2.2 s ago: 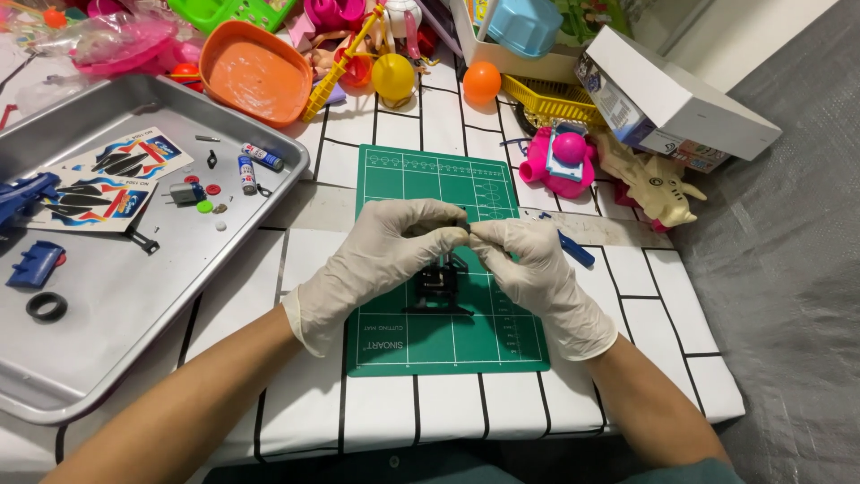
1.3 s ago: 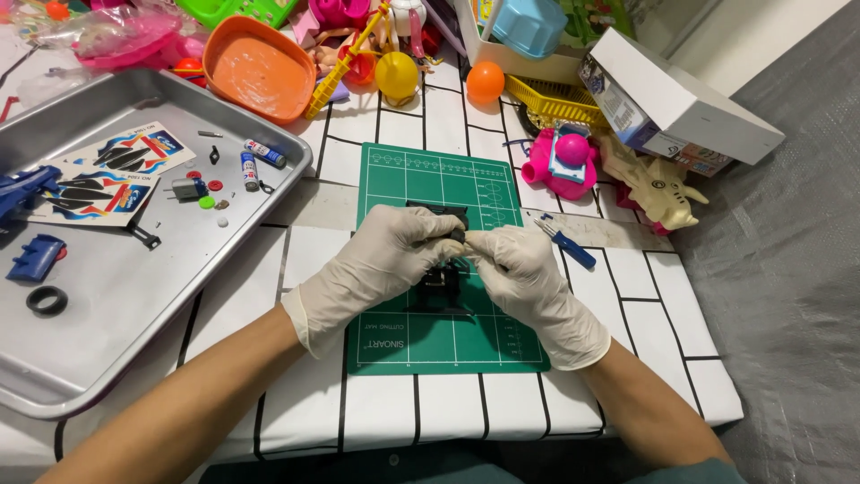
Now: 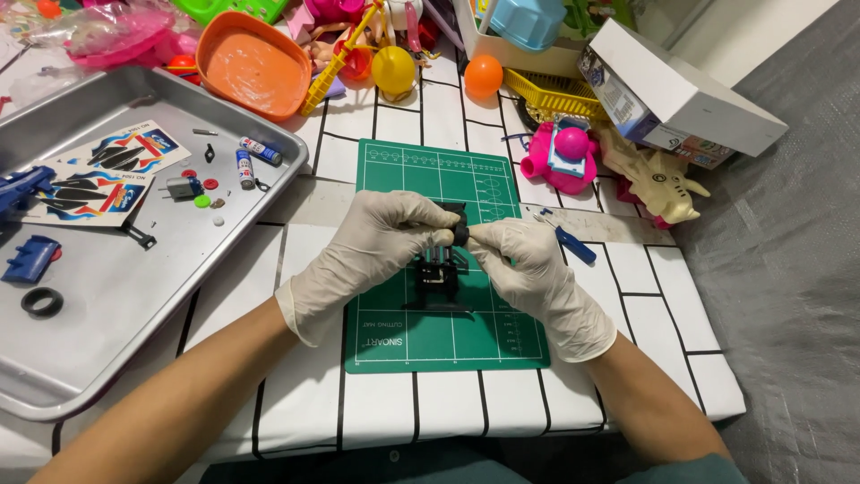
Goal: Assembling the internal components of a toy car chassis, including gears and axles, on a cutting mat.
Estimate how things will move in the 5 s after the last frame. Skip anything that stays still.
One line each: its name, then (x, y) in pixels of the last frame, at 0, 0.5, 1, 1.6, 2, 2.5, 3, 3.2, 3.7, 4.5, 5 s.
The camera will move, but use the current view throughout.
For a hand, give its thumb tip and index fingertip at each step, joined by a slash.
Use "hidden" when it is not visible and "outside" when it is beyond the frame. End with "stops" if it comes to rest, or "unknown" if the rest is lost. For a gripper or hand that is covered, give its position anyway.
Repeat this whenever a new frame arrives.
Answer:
left hand: (458, 238)/(460, 220) (456, 237)/(460, 221) (455, 236)/(459, 220) (453, 236)/(458, 221) (453, 239)/(457, 228) (456, 223)/(464, 210) (455, 235)/(465, 212) (449, 223)/(460, 202) (456, 241)/(459, 221) (457, 227)/(458, 216) (456, 239)/(461, 220)

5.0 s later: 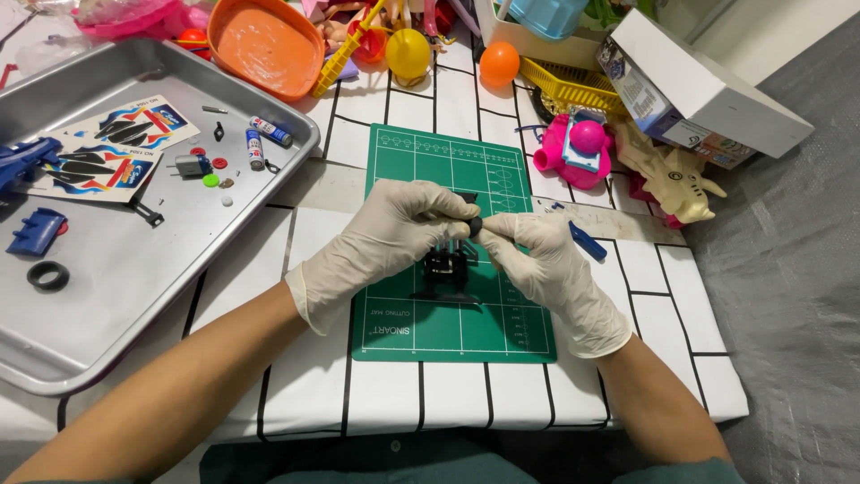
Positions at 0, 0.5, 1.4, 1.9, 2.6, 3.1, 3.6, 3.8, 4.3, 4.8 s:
small black wheel: (474, 226) (476, 216) (476, 224) (479, 212) (457, 188) (472, 203) (493, 207) (491, 213) stops
thin metal axle: hidden hidden hidden hidden (474, 222) hidden hidden hidden (511, 198) (511, 198)
left hand: (470, 231)/(477, 211) (474, 216)/(479, 204) (470, 227)/(483, 208) (478, 222)/(484, 196) (456, 190)/(464, 173) (467, 214)/(478, 198) (457, 208)/(471, 195) (459, 207)/(473, 195) (415, 199)/(433, 180) (195, 162)/(191, 124)
right hand: (477, 234)/(470, 239) (480, 222)/(469, 225) (478, 232)/(475, 245) (481, 223)/(472, 231) (487, 220)/(478, 207) (478, 221)/(479, 215) (506, 198)/(502, 190) (499, 205)/(496, 192) (523, 185)/(530, 148) (542, 183)/(541, 162)

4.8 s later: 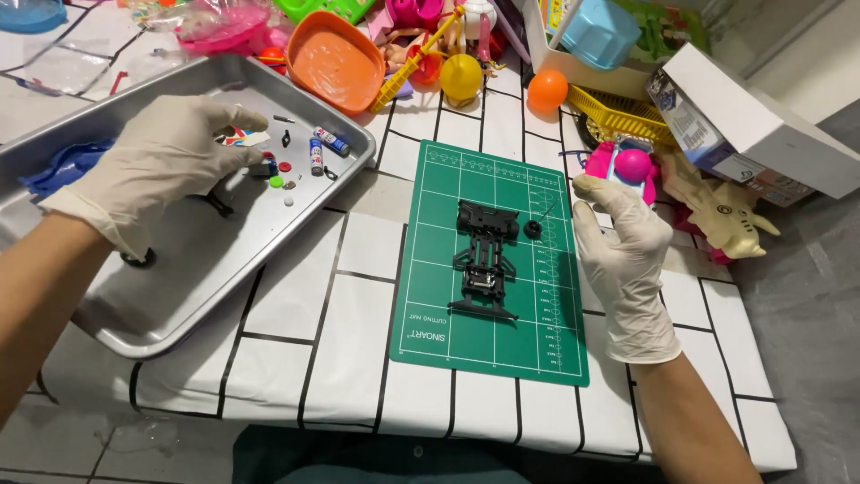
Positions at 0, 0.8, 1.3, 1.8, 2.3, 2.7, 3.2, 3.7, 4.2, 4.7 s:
small silver motor with blue cap: (262, 167) (284, 184) (386, 193) (525, 204) (512, 214) (507, 196) (501, 184) (514, 188) (519, 193) (523, 203)
tiny white gear: (288, 202) hidden hidden hidden hidden hidden hidden hidden hidden (529, 230)
left hand: (262, 159)/(262, 125) (291, 205)/(294, 191) (295, 193)/(279, 201) (564, 208)/(571, 201) (533, 223)/(540, 215) (522, 194)/(532, 186) (519, 183)/(521, 162) (512, 179)/(526, 164) (515, 186)/(532, 167) (522, 198)/(536, 180)
right hand: (581, 199)/(581, 178) (577, 201)/(577, 185) (579, 204)/(577, 186) (564, 214)/(585, 189) (527, 221)/(532, 206) (541, 209)/(548, 201) (534, 213)/(542, 210) (534, 214)/(544, 205) (523, 222)/(536, 211) (520, 229)/(535, 214)

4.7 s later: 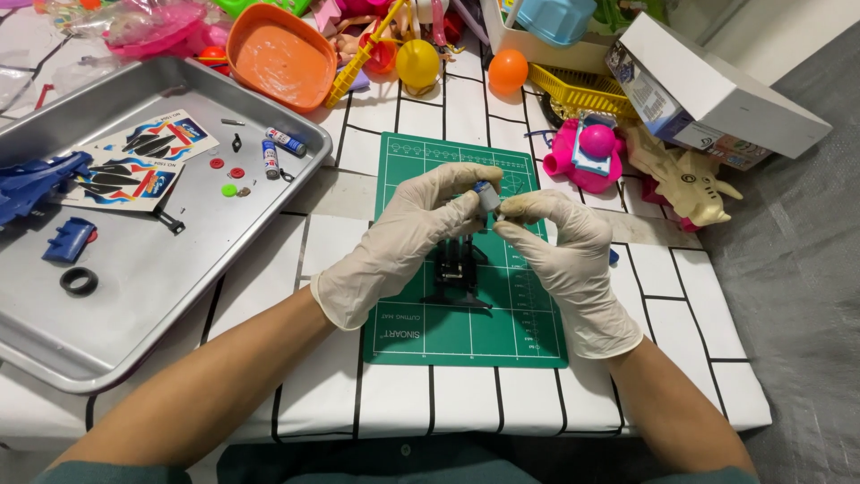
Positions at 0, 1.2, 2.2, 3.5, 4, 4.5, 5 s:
small silver motor with blue cap: (486, 196) (481, 204) (473, 208) (471, 207) (474, 205) (484, 211) (488, 226)
tiny white gear: (499, 222) (491, 233) (484, 234) hidden hidden hidden hidden
left hand: (485, 191)/(498, 172) (500, 207)/(493, 190) (492, 206)/(484, 196) (491, 209)/(482, 195) (492, 206)/(483, 192) (497, 229)/(464, 148) (513, 237)/(504, 218)
right hand: (487, 223)/(501, 207) (478, 235)/(493, 223) (474, 233)/(486, 226) (480, 221)/(478, 230) (475, 225)/(482, 231) (471, 249)/(497, 170) (477, 249)/(484, 213)

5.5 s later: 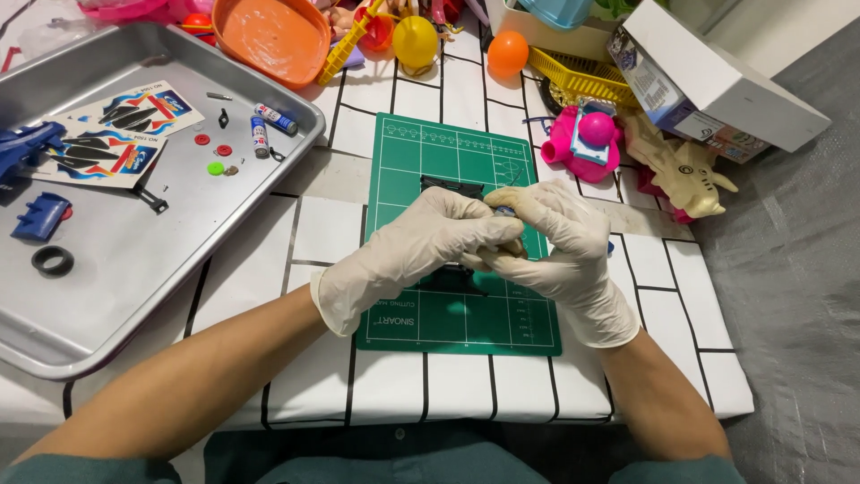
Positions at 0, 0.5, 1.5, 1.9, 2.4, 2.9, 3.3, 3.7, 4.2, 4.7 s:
small silver motor with blue cap: (504, 214) (510, 216) (506, 204) hidden hidden hidden (485, 183) (494, 188) (501, 189) (508, 191)
left hand: (531, 224)/(505, 244) (539, 229)/(503, 253) (530, 215)/(509, 238) (513, 201)/(491, 239) (509, 202)/(485, 241) (515, 205)/(497, 235) (510, 189)/(496, 218) (513, 202)/(513, 196) (523, 206)/(521, 182) (519, 206)/(512, 179)
right hand: (484, 237)/(490, 200) (489, 235)/(498, 205) (468, 243)/(499, 181) (468, 238)/(486, 196) (466, 244)/(483, 215) (457, 243)/(472, 200) (455, 252)/(480, 162) (469, 220)/(489, 167) (494, 211)/(501, 164) (496, 205)/(510, 165)

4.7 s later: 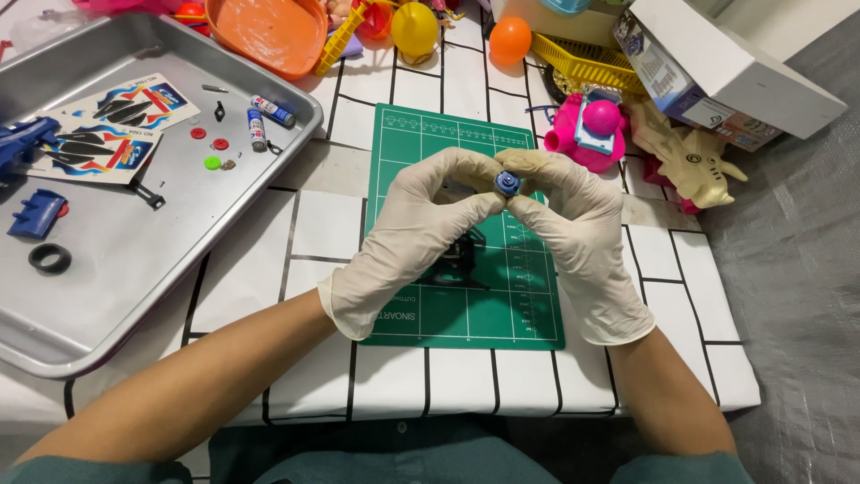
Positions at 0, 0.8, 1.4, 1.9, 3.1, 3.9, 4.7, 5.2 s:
small silver motor with blue cap: (507, 183) (511, 183) (513, 186) (512, 185) (510, 182) (482, 210) (451, 249) (446, 252)
left hand: (517, 198)/(510, 170) (518, 199)/(506, 168) (517, 197)/(511, 172) (513, 198)/(508, 175) (515, 193)/(510, 172) (483, 153)/(481, 148) (440, 229)/(451, 225) (437, 236)/(450, 231)
right hand: (494, 197)/(508, 155) (498, 198)/(517, 160) (497, 199)/(515, 164) (496, 198)/(514, 163) (498, 202)/(510, 166) (483, 227)/(493, 194) (457, 252)/(458, 241) (455, 252)/(453, 245)

